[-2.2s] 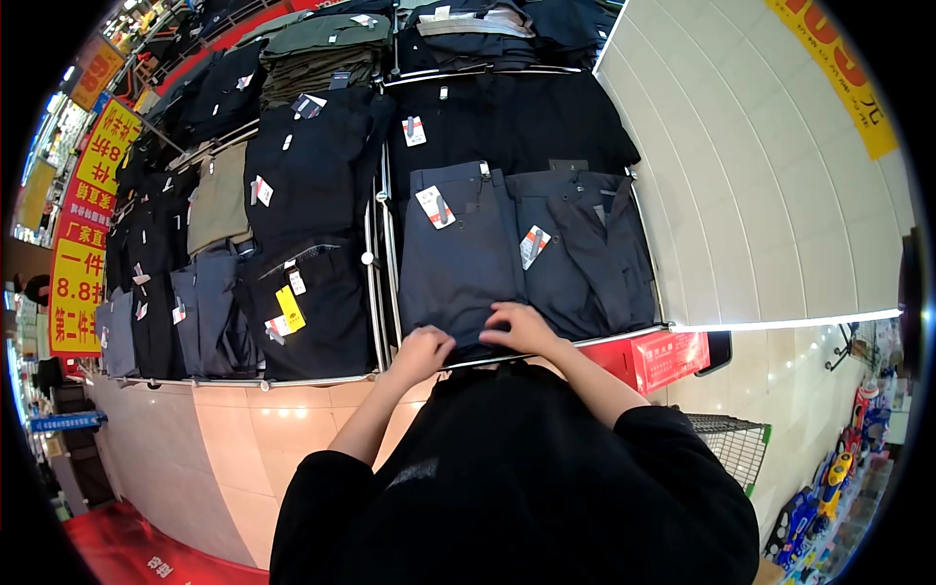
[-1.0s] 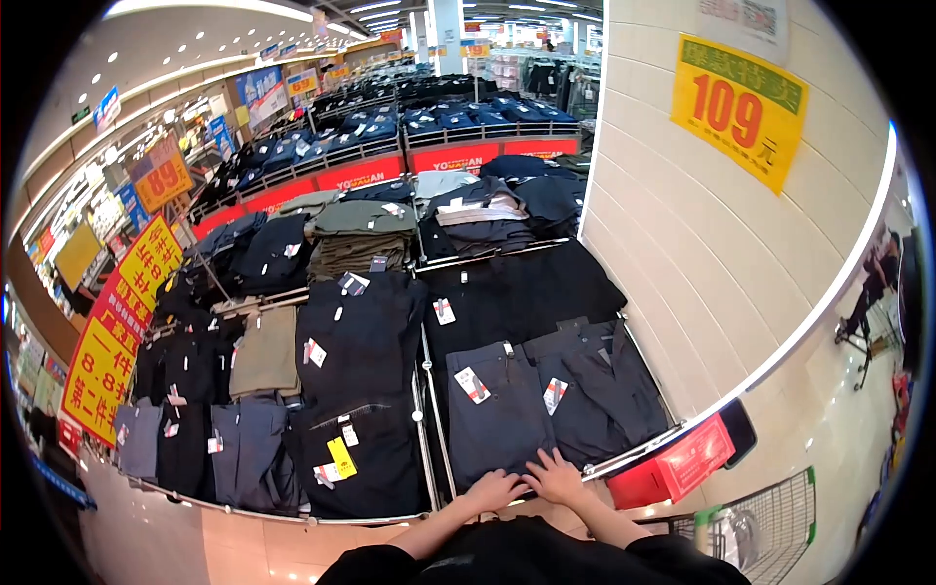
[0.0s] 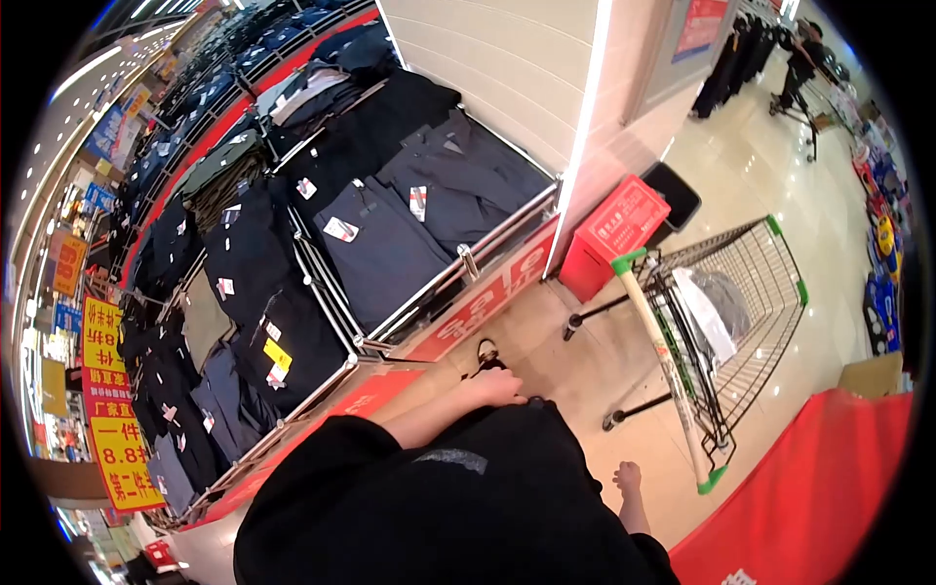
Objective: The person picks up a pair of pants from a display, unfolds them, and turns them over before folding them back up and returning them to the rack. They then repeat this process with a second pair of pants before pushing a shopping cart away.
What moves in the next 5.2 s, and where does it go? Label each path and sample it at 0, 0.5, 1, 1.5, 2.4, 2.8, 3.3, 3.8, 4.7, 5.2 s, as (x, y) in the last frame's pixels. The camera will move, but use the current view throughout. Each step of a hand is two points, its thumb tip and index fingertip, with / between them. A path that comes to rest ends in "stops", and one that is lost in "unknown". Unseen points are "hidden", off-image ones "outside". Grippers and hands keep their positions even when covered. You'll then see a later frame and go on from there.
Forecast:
dark charcoal pants: (461, 187) (461, 187) (461, 187) (460, 189) (450, 173) (471, 238) (616, 409) (664, 504) outside outside
left hand: (523, 400)/(511, 387) (529, 394)/(509, 387) (484, 303)/(476, 302) (450, 313)/(442, 312) (438, 348)/(426, 335) (463, 356)/(427, 305) (595, 457)/(609, 427) (643, 536)/(636, 504) outside outside
right hand: (619, 461)/(615, 464) (584, 448)/(584, 449) (534, 240)/(531, 239) (455, 191)/(457, 160) (475, 138)/(474, 133) (584, 234)/(587, 260) (696, 511)/(684, 498) (699, 514)/(689, 510) outside/(650, 564) outside

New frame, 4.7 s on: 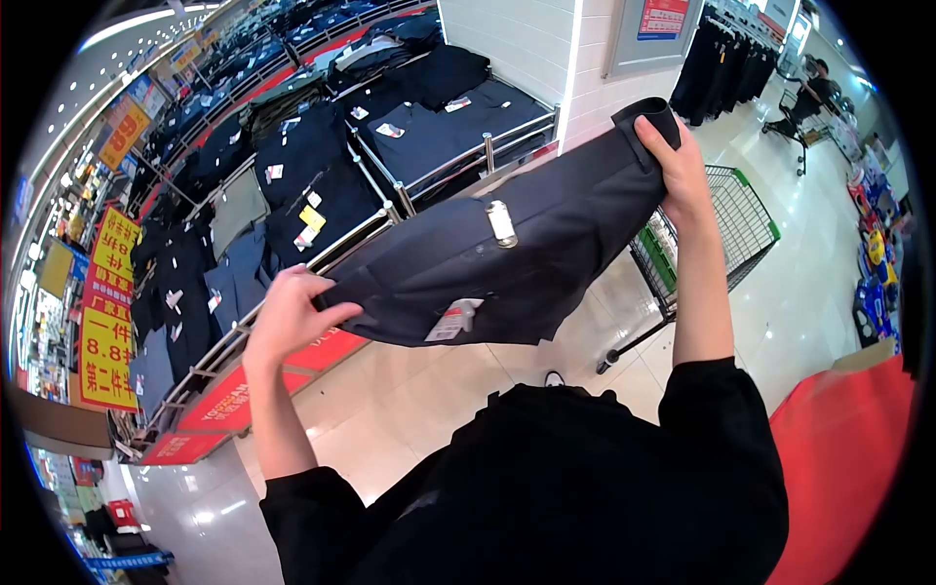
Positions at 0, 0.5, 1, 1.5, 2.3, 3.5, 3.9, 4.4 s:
dark charcoal pants: (505, 260) (430, 268) (391, 306) (426, 312) (411, 283) (359, 534) (404, 473) (497, 462)
left hand: (356, 307)/(339, 298) (313, 220)/(321, 207) (329, 309)/(315, 313) (263, 292)/(245, 286) (290, 266)/(305, 283) (142, 426)/(151, 428) (379, 308)/(389, 327) (438, 362)/(464, 354)
right hand: (638, 120)/(631, 117) (574, 126)/(562, 118) (413, 182)/(447, 187) (566, 264)/(572, 248) (499, 193)/(489, 205) outside/(546, 574) (458, 424)/(452, 413) (499, 412)/(506, 393)

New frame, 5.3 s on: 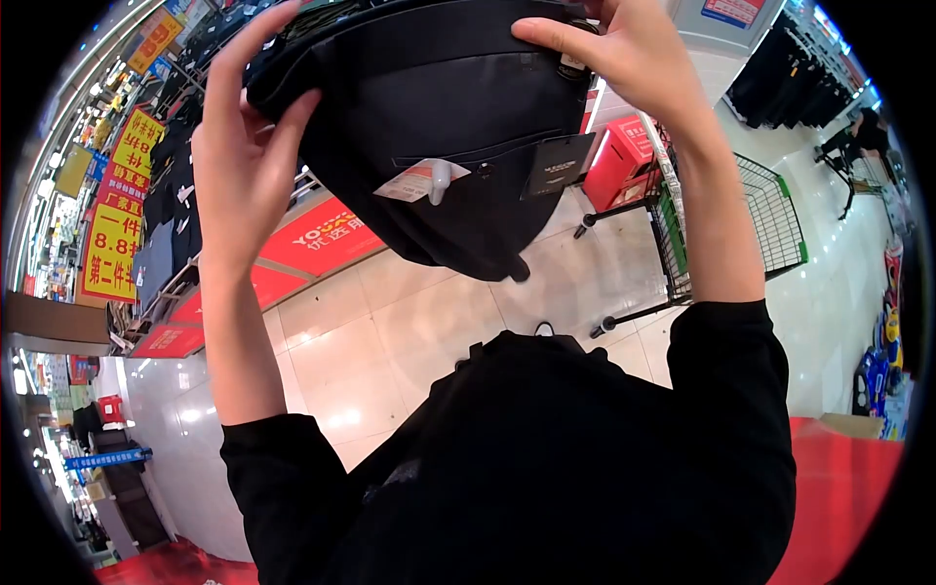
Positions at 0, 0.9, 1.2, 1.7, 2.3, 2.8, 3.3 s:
dark charcoal pants: (446, 132) (420, 111) (484, 325) (469, 257) (560, 158) (573, 84) outside
left hand: (311, 98)/(301, 28) (308, 173)/(335, 147) (398, 312)/(441, 306) (398, 231)/(409, 220) (478, 122)/(448, 78) (494, 8)/(505, 7) outside
right hand: (490, 72)/(523, 60) outside (542, 281)/(517, 286) (542, 212)/(526, 211) (640, 178)/(618, 111) (662, 28)/(639, 14) outside

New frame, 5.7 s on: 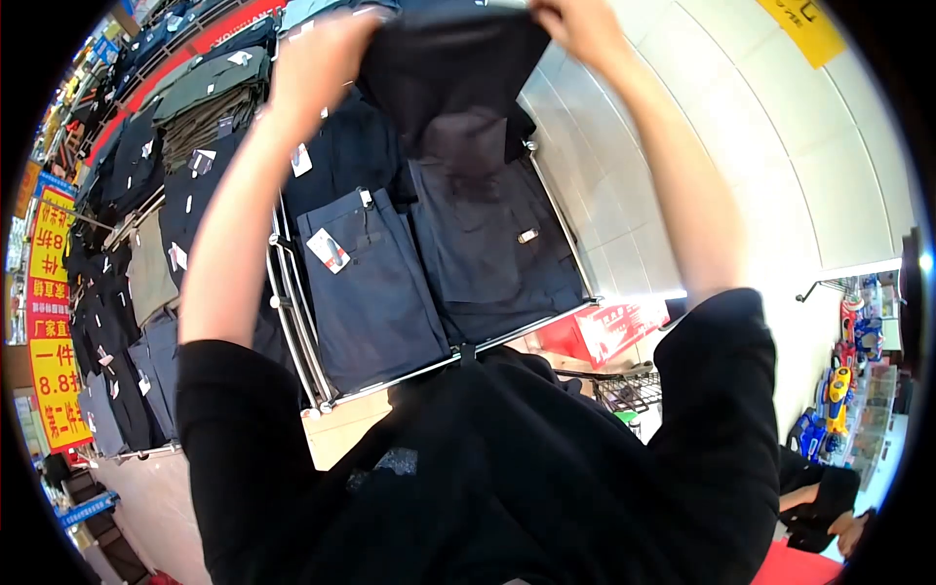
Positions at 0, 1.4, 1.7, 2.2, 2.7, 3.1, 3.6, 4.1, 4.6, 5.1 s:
dark charcoal pants: (468, 146) (477, 245) (479, 248) (487, 262) (493, 262) (484, 240) (483, 247) stops
left hand: (361, 36)/(372, 21) (461, 300)/(463, 290) (460, 308)/(467, 300) (471, 319)/(465, 317) (428, 229)/(426, 209) (412, 182)/(411, 169) (498, 331)/(488, 300) (478, 319)/(471, 315) (463, 348)/(459, 334) (439, 400)/(436, 372)
right hand: (535, 17)/outside (512, 303)/(493, 272) (525, 286)/(514, 278) (503, 328)/(500, 312) (496, 215)/(504, 180) (494, 169)/(501, 153) (481, 237)/(475, 204) (481, 309)/(484, 261) (530, 312)/(518, 269) (516, 331)/(527, 304)

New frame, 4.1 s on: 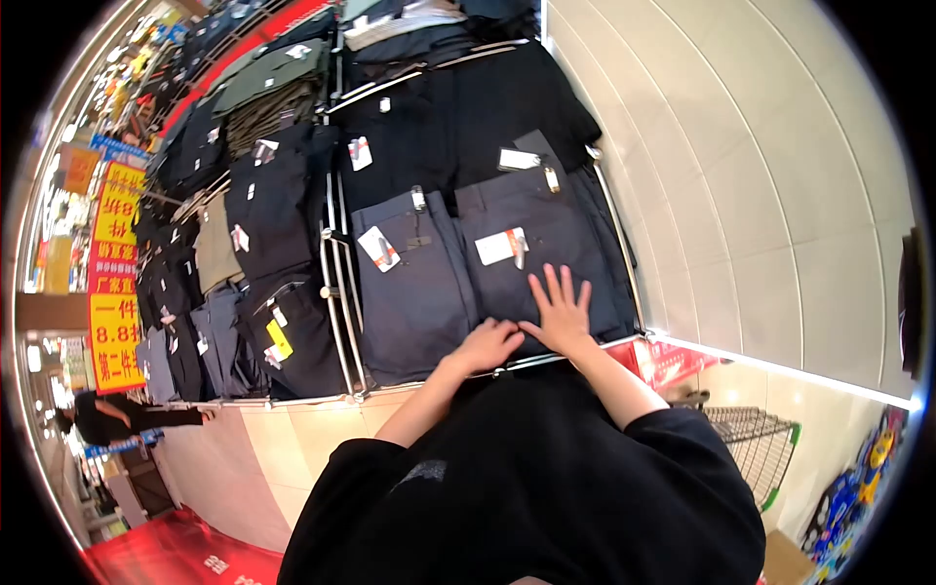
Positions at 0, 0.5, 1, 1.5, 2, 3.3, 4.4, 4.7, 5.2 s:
shopping cart with green trim: (749, 446) (749, 446) (749, 446) (696, 501) (690, 512) (537, 564) (420, 560) (374, 549) (312, 535)
left hand: (518, 336)/(514, 329) (501, 361)/(501, 346) (465, 410)/(467, 383) (501, 450)/(511, 422) (605, 544)/(617, 526) outside outside outside outside
right hand: (525, 325)/(534, 275) (577, 334)/(570, 287) (556, 354)/(572, 327) (617, 497)/(649, 499) (583, 546)/(605, 533) outside outside outside outside

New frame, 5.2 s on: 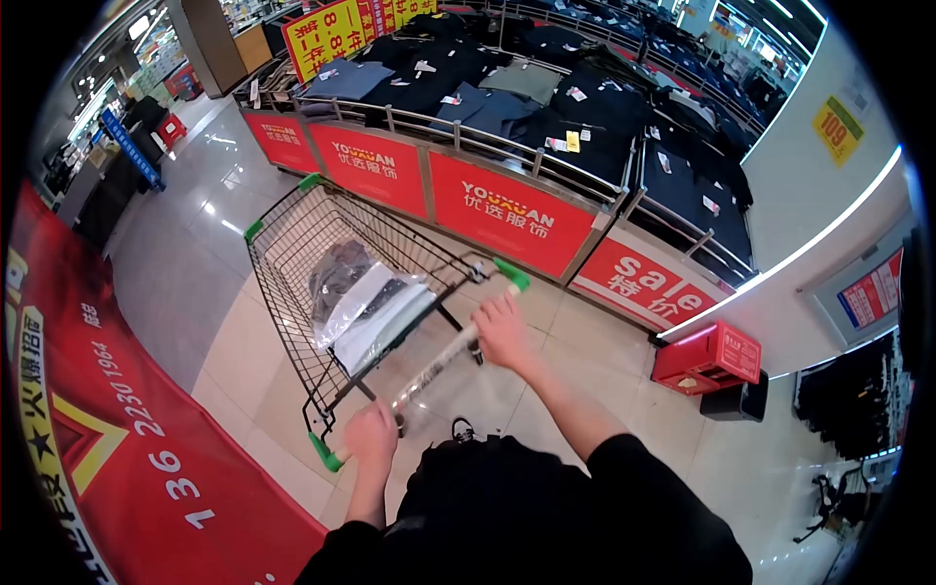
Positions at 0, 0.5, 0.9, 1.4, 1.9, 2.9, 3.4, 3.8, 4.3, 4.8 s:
shopping cart with green trim: (366, 300) (330, 265) (322, 244) (320, 223) (331, 197) stops
left hand: (379, 405)/(376, 418) (411, 270)/(393, 288) (394, 232)/(383, 260) (414, 188)/(395, 194) (506, 107)/(494, 96) (526, 134)/(523, 116) (526, 137)/(522, 119) (532, 127)/(527, 126) (545, 153)/(531, 157) (544, 151)/(532, 160)
right hand: (483, 336)/(477, 320) (443, 258)/(427, 232) (541, 268)/(538, 270) (564, 205)/(561, 204) (583, 158)/(582, 159) (589, 161)/(592, 168) (589, 156)/(591, 162) (588, 155)/(591, 163) (591, 157)/(590, 166) (591, 172)/(620, 179)

